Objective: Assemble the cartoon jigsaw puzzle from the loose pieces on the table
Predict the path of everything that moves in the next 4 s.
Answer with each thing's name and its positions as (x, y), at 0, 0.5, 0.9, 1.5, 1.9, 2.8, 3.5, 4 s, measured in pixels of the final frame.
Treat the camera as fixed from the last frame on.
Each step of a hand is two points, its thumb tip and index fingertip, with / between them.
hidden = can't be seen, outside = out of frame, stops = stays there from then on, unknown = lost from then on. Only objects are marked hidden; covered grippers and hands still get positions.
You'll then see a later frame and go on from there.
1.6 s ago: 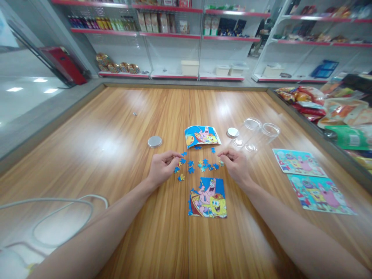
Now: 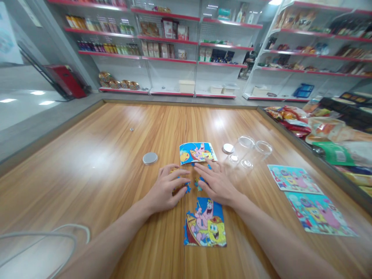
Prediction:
blue jigsaw piece: hidden hidden (201, 178) (201, 179) (205, 179) (194, 213) (196, 205) (196, 205)
left hand: (184, 187)/(190, 183) (186, 191)/(192, 188) (185, 192)/(191, 189) (196, 229)/(202, 211) (196, 214)/(201, 212) (189, 225)/(184, 233) (192, 219)/(193, 221) (186, 197)/(188, 198)
right hand: (202, 181)/(196, 169) (202, 179)/(197, 173) (205, 178)/(202, 175) (205, 179)/(205, 177) (209, 180)/(202, 175) (195, 203)/(193, 205) (206, 188)/(202, 192) (211, 185)/(206, 188)

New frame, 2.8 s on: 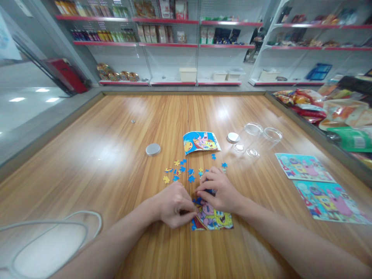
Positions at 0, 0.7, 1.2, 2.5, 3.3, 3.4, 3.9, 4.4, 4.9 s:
left hand: (194, 213)/(189, 220) (197, 206)/(197, 208) (190, 186)/(192, 187) (180, 166)/(183, 168) (195, 192)/(203, 184) (187, 173)/(191, 164) (190, 181)/(196, 164) (191, 178)/(190, 163) (187, 174)/(185, 160)
right hand: (199, 192)/(197, 194) (210, 177)/(206, 181) (215, 174)/(210, 177) (214, 169)/(212, 169) (211, 171)/(208, 169) (213, 169)/(209, 167) (215, 169)/(210, 159) (208, 177)/(208, 157) (213, 171)/(207, 157)

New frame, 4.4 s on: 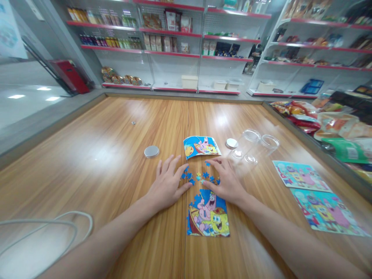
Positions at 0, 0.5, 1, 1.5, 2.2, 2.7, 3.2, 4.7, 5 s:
blue jigsaw piece: hidden hidden hidden (205, 174) (202, 177) (199, 182) (195, 188) hidden hidden
left hand: (189, 182)/(188, 167) (184, 178)/(183, 164) (192, 191)/(202, 181) (184, 181)/(192, 172) (192, 221)/(206, 215) (188, 188)/(198, 184) (191, 191)/(196, 191) (189, 202)/(194, 202) (186, 199)/(191, 196)
right hand: (206, 182)/(207, 162) (211, 176)/(205, 162) (207, 181)/(200, 166) (208, 176)/(209, 173) (206, 177)/(203, 175) (204, 182)/(202, 183) (201, 194)/(197, 190) (202, 195)/(197, 187) (202, 194)/(197, 187)

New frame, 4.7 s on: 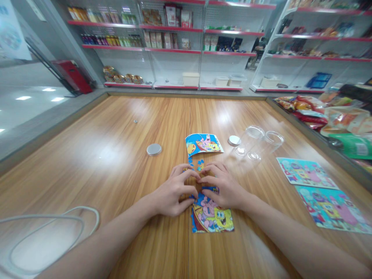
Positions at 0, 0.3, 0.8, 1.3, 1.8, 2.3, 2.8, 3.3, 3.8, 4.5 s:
blue jigsaw piece: hidden hidden hidden hidden hidden hidden hidden (218, 170) (212, 171) (210, 169)
left hand: (192, 199)/(197, 199) (189, 196)/(194, 193) (192, 196)/(193, 192) (194, 198)/(194, 192) (193, 194)/(193, 189) (193, 198)/(195, 199) (187, 195)/(199, 196) (179, 172)/(189, 172) (182, 172)/(188, 176) (184, 172)/(189, 171)
right hand: (205, 192)/(200, 184) (205, 191)/(200, 184) (205, 191)/(200, 184) (205, 191)/(200, 184) (204, 191)/(200, 184) (205, 189)/(201, 182) (205, 189)/(202, 182) (224, 168)/(217, 165) (217, 170)/(212, 170) (213, 172)/(210, 168)

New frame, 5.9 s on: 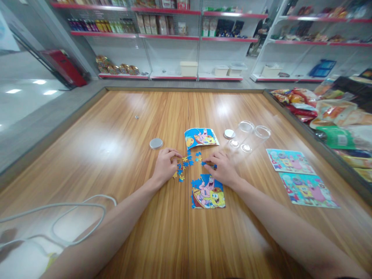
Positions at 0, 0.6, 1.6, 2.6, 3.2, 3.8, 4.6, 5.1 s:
left hand: (175, 158)/(181, 158) (190, 169)/(192, 163) (192, 171)/(194, 172) (169, 153)/(173, 153) (188, 167)/(189, 166) (173, 158)/(181, 156) (191, 169)/(194, 163) (193, 170)/(193, 168)
right hand: (207, 166)/(204, 163) (209, 163)/(206, 162) (209, 163)/(205, 164) (201, 174)/(195, 171) (205, 167)/(201, 167) stops

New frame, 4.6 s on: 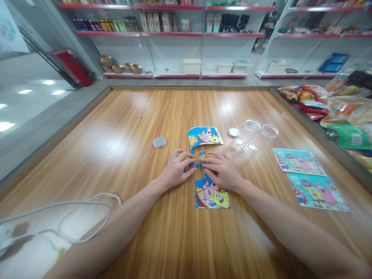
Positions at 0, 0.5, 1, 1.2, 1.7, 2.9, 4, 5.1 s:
blue jigsaw piece: (198, 166) (196, 167) (201, 175) (202, 176) (203, 177) (202, 177) hidden hidden
blue jigsaw piece: hidden hidden hidden hidden hidden (188, 165) (198, 179) (198, 179)
left hand: (195, 169)/(197, 163) (196, 170)/(196, 167) (199, 174)/(200, 172) (200, 175)/(202, 175) (194, 178)/(203, 180) (189, 169)/(194, 155) (196, 177)/(200, 181) (195, 178)/(198, 182)
right hand: (208, 170)/(201, 168) (209, 168)/(203, 166) (210, 167)/(205, 166) (210, 167)/(204, 166) (210, 168)/(205, 167) (209, 174)/(202, 164) (208, 175)/(202, 166) (210, 176)/(205, 176)

